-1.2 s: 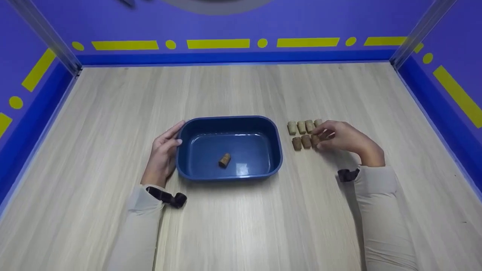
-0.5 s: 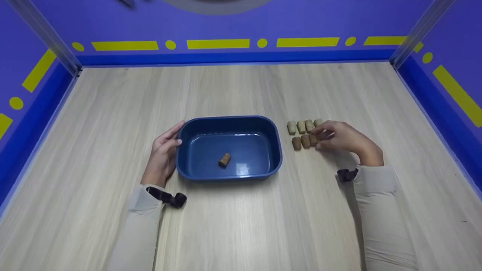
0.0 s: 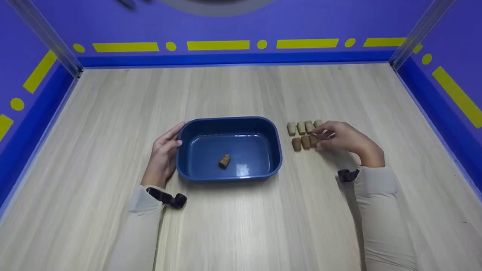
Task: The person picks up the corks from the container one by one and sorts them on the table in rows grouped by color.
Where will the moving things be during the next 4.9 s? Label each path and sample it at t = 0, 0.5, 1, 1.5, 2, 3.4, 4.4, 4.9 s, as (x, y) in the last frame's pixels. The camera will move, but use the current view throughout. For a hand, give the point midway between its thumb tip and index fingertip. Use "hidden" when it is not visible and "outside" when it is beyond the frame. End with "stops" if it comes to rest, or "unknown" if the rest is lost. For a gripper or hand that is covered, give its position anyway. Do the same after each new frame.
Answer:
brown cork: (224, 161) (224, 161) (224, 161) (224, 161) (224, 161) (224, 159) (255, 132) (285, 126)
right hand: (319, 142) (311, 133) (289, 125) (252, 134) (231, 150) (224, 164) (258, 137) (288, 130)

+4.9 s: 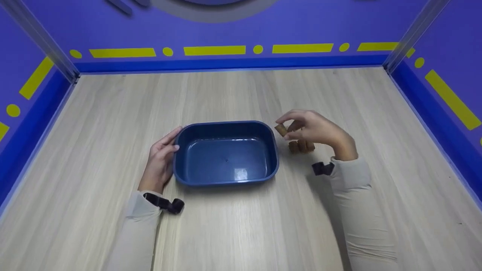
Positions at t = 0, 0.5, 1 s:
brown cork: (282, 129) (300, 134) (316, 138)
right hand: (284, 134) (304, 138) (318, 142)

